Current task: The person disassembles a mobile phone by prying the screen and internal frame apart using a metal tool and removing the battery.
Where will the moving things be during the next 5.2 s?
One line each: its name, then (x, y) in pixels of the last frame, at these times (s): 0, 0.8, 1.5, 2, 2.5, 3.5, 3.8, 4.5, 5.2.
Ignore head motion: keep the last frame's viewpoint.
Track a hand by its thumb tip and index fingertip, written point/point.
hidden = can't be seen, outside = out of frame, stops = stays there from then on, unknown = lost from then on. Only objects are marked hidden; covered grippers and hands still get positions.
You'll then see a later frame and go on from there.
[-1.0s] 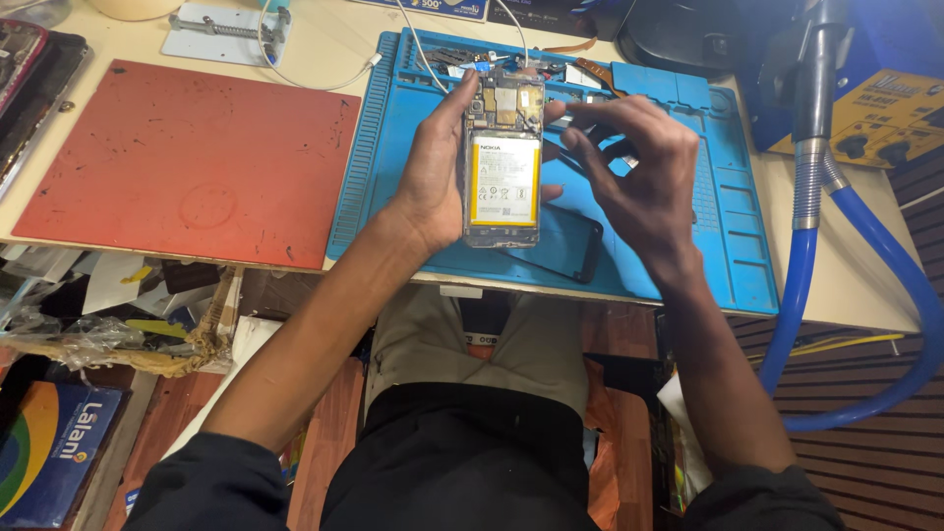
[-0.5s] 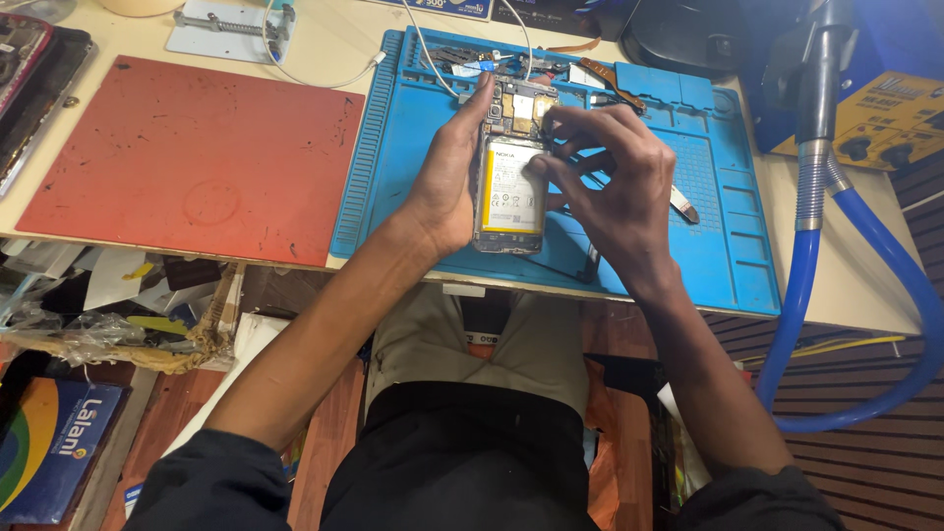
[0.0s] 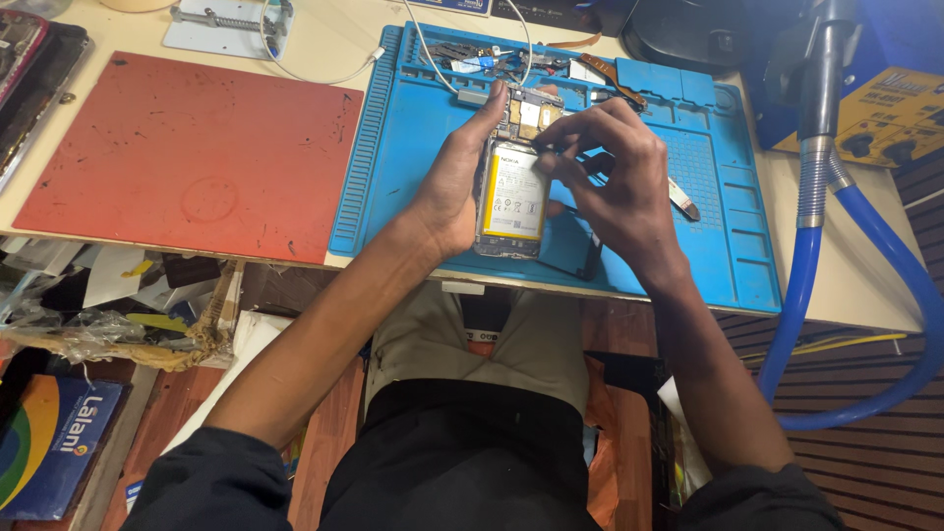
opened phone body: (518, 173) (517, 169) (515, 162) (519, 163) (519, 159) (519, 158) (522, 159) (510, 155) (476, 136)
white and yellow Nokia battery: (515, 192) (514, 188) (514, 184) (517, 185) (518, 181) (519, 179) (521, 182) (529, 163) (582, 134)
left hand: (493, 81)/(559, 104) (517, 112)/(549, 109) (539, 160)/(548, 113) (539, 160)/(548, 111) (538, 153)/(543, 111) (521, 162)/(544, 104) (514, 105)/(546, 100) (482, 74)/(541, 94) (448, 48)/(486, 64)
right hand: (542, 162)/(542, 138) (554, 151)/(565, 137) (571, 137)/(575, 114) (573, 139)/(581, 116) (574, 126)/(575, 114) (558, 138)/(565, 132) (564, 138)/(568, 138) (569, 142)/(585, 100) (615, 106)/(643, 62)

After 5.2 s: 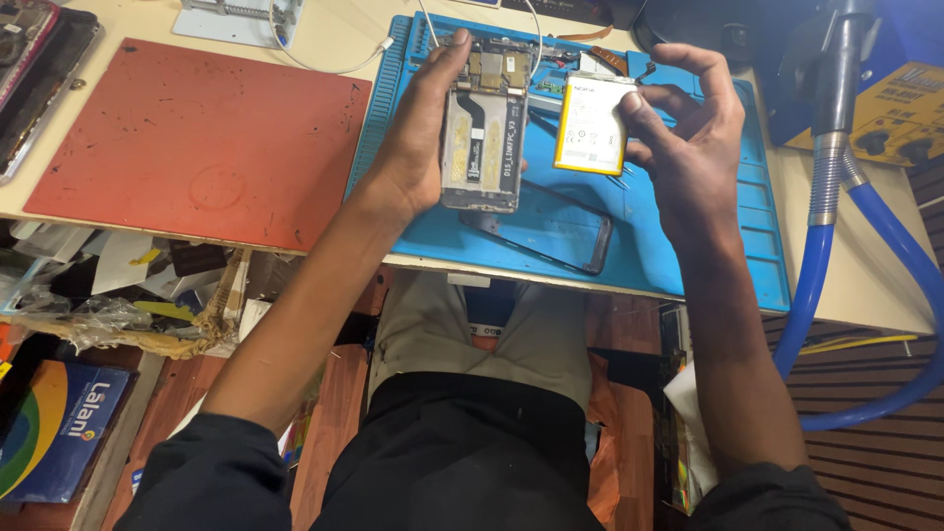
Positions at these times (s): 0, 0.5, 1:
opened phone body: (485, 125) (433, 134) (439, 150)
white and yellow Nokia battery: (593, 125) (565, 154) (543, 178)
left hand: (460, 35)/(498, 52) (480, 78)/(428, 17) (483, 125)/(426, 66)
right hand: (628, 97)/(658, 53) (589, 146)/(604, 82) (565, 170)/(568, 110)

